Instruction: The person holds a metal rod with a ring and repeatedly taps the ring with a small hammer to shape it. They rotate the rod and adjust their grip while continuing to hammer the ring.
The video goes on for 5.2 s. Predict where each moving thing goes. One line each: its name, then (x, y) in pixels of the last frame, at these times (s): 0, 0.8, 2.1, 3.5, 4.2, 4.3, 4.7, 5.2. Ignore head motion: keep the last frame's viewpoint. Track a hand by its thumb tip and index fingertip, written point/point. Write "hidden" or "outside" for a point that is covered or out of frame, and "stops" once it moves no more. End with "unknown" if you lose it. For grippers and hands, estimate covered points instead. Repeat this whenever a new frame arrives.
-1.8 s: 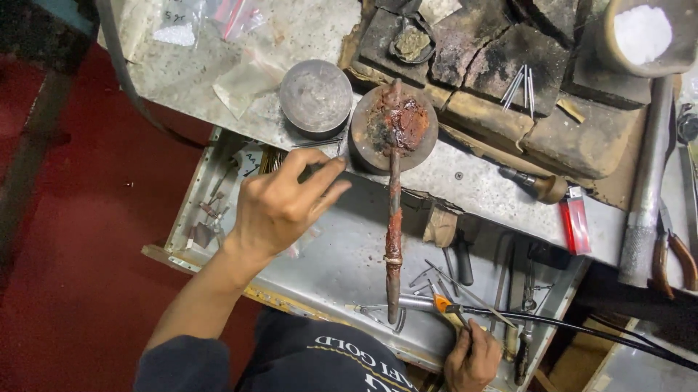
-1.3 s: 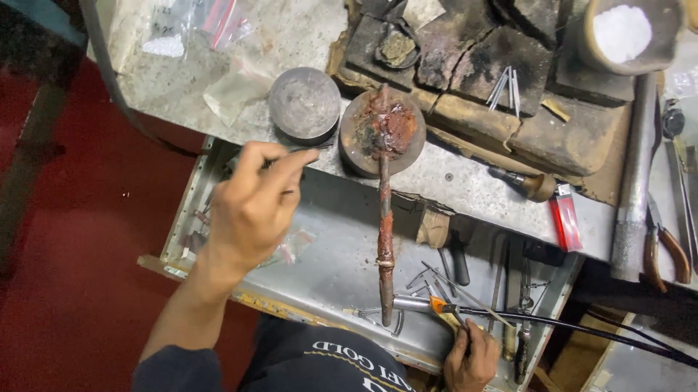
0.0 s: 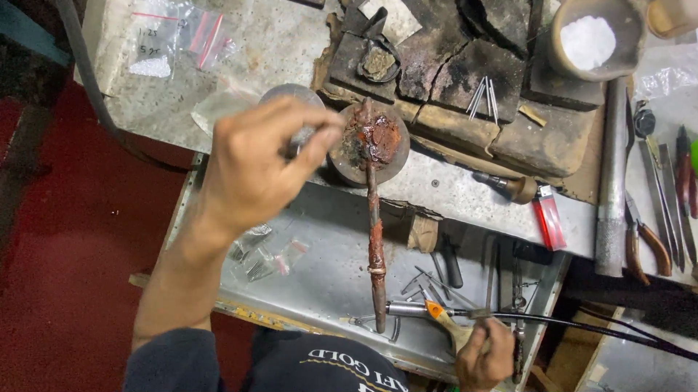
small steel hammer: (483, 322) (517, 209) (514, 209) stops
left hand: (336, 129)/(338, 121) (337, 163)/(337, 145) (338, 162)/(338, 146) (335, 156)/(335, 146) stops
right hand: (480, 326)/(483, 316) (518, 217)/(523, 206) stops

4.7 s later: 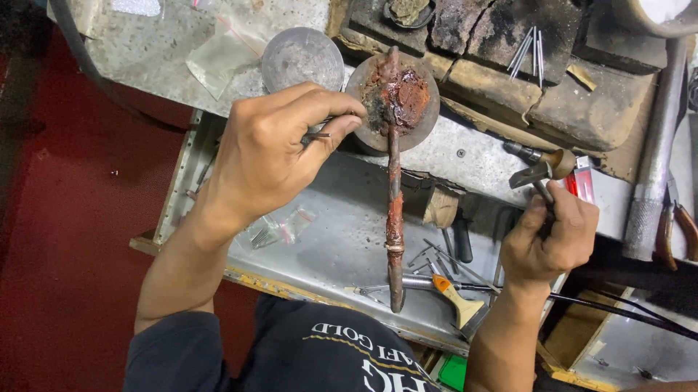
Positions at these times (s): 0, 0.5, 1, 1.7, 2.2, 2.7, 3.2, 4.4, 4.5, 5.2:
small steel hammer: (543, 192) (544, 192) (543, 192) (539, 222) (554, 256) (546, 251) (533, 257) (502, 248) (502, 247) (499, 241)
thin silver steel punch: (318, 135) (320, 136) (320, 135) (356, 264) (382, 268) (391, 272) (394, 272) (342, 253) (325, 241) (332, 219)
left hand: (357, 121)/(360, 110) (358, 120)/(361, 111) (357, 120)/(361, 112) (402, 250)/(406, 237) (413, 250)/(421, 244) (421, 254)/(419, 252) (421, 254)/(412, 253) (388, 247)/(405, 221) (374, 227)/(381, 191) (315, 85)/(301, 76)
right hand: (547, 198)/(553, 186) (547, 198)/(553, 186) (546, 198)/(552, 187) (539, 229)/(553, 209) (551, 263)/(565, 243) (545, 259)/(559, 240) (534, 265)/(546, 244) (506, 257)/(515, 236) (506, 255)/(515, 235) (502, 252)/(513, 234)

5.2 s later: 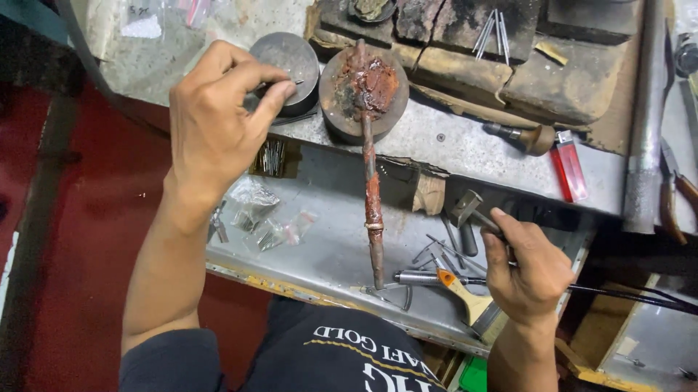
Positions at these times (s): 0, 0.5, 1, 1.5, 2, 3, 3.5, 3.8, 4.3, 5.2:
small steel hammer: (485, 221) (483, 221) (483, 218) (482, 221) (488, 218) (491, 223) (488, 223) (487, 224) (497, 237) (493, 268)
thin silver steel punch: (305, 197) (310, 184) (301, 175) (328, 188) (359, 247) (396, 198) (397, 200) (398, 204) (410, 219) (412, 232)
left hand: (291, 82)/(277, 74) (311, 180)/(332, 164) (293, 163)/(305, 164) (333, 193)/(340, 173) (356, 248)/(368, 243) (393, 214)/(378, 212) (393, 216)/(380, 211) (393, 220)/(382, 210) (354, 214)/(362, 245) (379, 214)/(380, 233)
right hand: (489, 232)/(498, 214) (478, 233)/(484, 212) (478, 231)/(479, 215) (478, 234)/(484, 217) (484, 231)/(488, 214) (485, 232)/(490, 217) (483, 233)/(487, 218) (481, 234)/(485, 219) (489, 246)/(495, 228) (508, 280)/(499, 254)

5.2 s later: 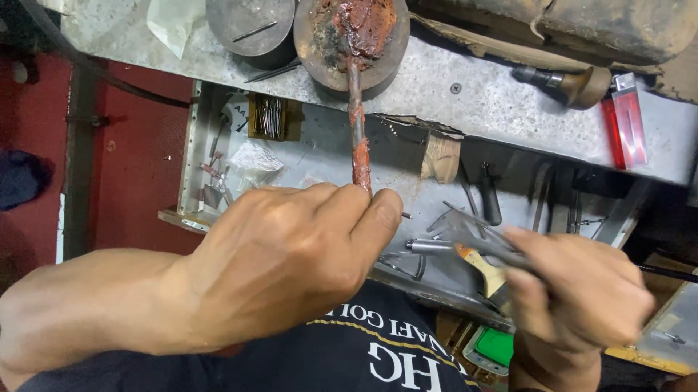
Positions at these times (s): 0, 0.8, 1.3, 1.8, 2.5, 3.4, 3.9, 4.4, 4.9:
small steel hammer: (507, 254) (551, 229) (532, 221) (508, 216) (481, 186) (561, 281) (540, 262) (573, 238) (541, 234)
thin silver steel punch: (402, 215) (366, 181) (374, 176) (380, 176) (381, 171) (391, 211) (389, 210) (366, 175) (369, 186)
left hand: (362, 193)/(364, 215) (364, 197)/(358, 190) (367, 193)/(347, 194) (373, 194)/(334, 202) (380, 189)/(346, 195) (385, 203)/(354, 217) (376, 197)/(354, 216) (365, 194)/(357, 186) (367, 200)/(341, 204)
right hand: (524, 271)/(517, 236) (553, 240)/(549, 213) (530, 236)/(536, 208) (513, 232)/(520, 206) (509, 211)/(503, 184) (547, 284)/(535, 260) (554, 281)/(546, 257) (583, 259)/(567, 253) (561, 250)/(553, 239)

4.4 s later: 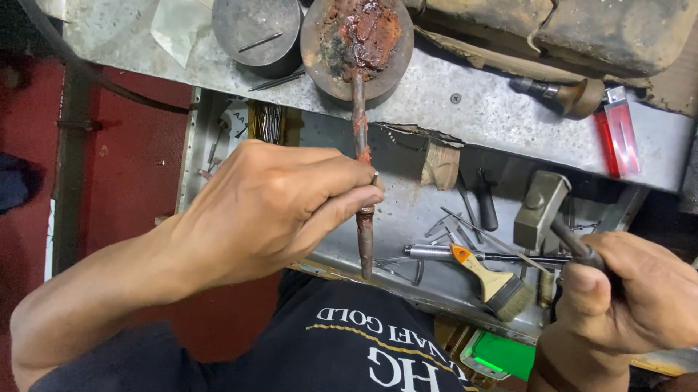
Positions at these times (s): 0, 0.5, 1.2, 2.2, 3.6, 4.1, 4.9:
small steel hammer: (573, 242) (542, 237) (522, 250) (598, 311) (572, 134) (496, 198) (607, 345)
thin silver steel punch: (374, 180) (377, 190) (388, 213) (385, 212) (366, 174) (373, 190) (378, 220)
left hand: (373, 198)/(365, 190) (374, 204)/(349, 208) (340, 192)/(343, 223) (357, 206)/(363, 212) (370, 186)/(364, 182) (377, 208)/(358, 205) (370, 213)/(361, 215)
right hand: (584, 261)/(566, 256) (562, 254)/(553, 243) (540, 267)/(539, 242) (580, 326)/(578, 307) (560, 158)/(553, 152) (547, 231)/(544, 203) (593, 353)/(574, 307)

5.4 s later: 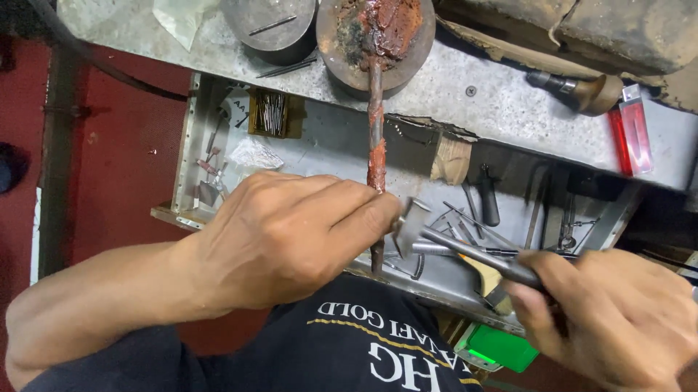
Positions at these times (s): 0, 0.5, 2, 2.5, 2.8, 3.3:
small steel hammer: (485, 258) (654, 257) (513, 191) (547, 233) (535, 230) (520, 161)
thin silver steel punch: (398, 219) (355, 192) (370, 181) (369, 182) (373, 185) (379, 176)
left hand: (381, 196)/(378, 205) (362, 210)/(370, 193) (378, 200)/(369, 192) (373, 202)/(372, 186) (378, 204)/(371, 189) (381, 196)/(366, 194)
right hand: (528, 298)/(531, 263) (654, 279)/(630, 262) (555, 230)/(550, 218) (612, 285)/(588, 258) (592, 279)/(582, 250) (567, 212)/(560, 203)

